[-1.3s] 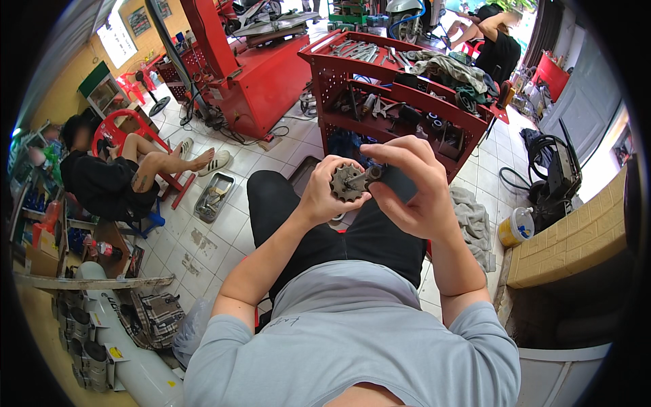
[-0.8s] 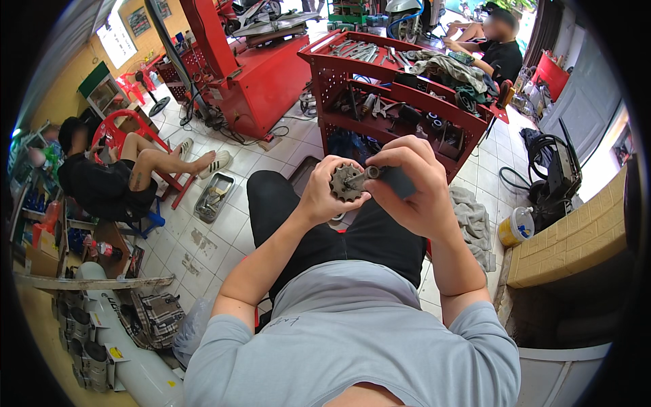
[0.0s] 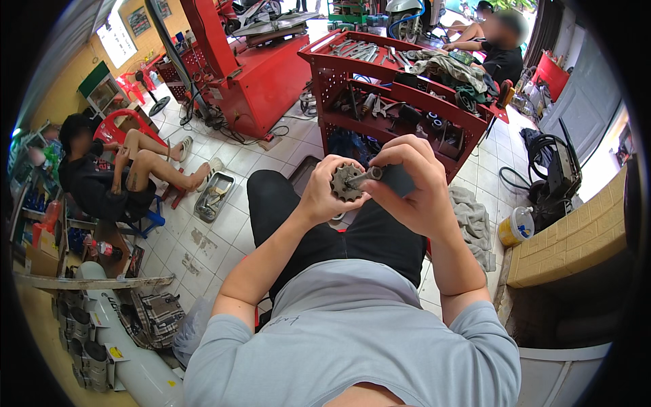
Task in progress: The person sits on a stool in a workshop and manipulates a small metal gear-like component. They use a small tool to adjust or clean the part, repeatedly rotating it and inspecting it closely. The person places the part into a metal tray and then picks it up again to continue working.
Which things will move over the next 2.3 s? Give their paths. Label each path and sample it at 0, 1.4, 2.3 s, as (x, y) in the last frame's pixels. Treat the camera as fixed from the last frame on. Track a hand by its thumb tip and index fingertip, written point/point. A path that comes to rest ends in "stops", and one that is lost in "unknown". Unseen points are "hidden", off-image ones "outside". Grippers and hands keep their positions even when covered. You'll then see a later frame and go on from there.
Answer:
right hand: (369, 186)/(371, 160) (374, 184)/(371, 158) (477, 344)/(429, 334)

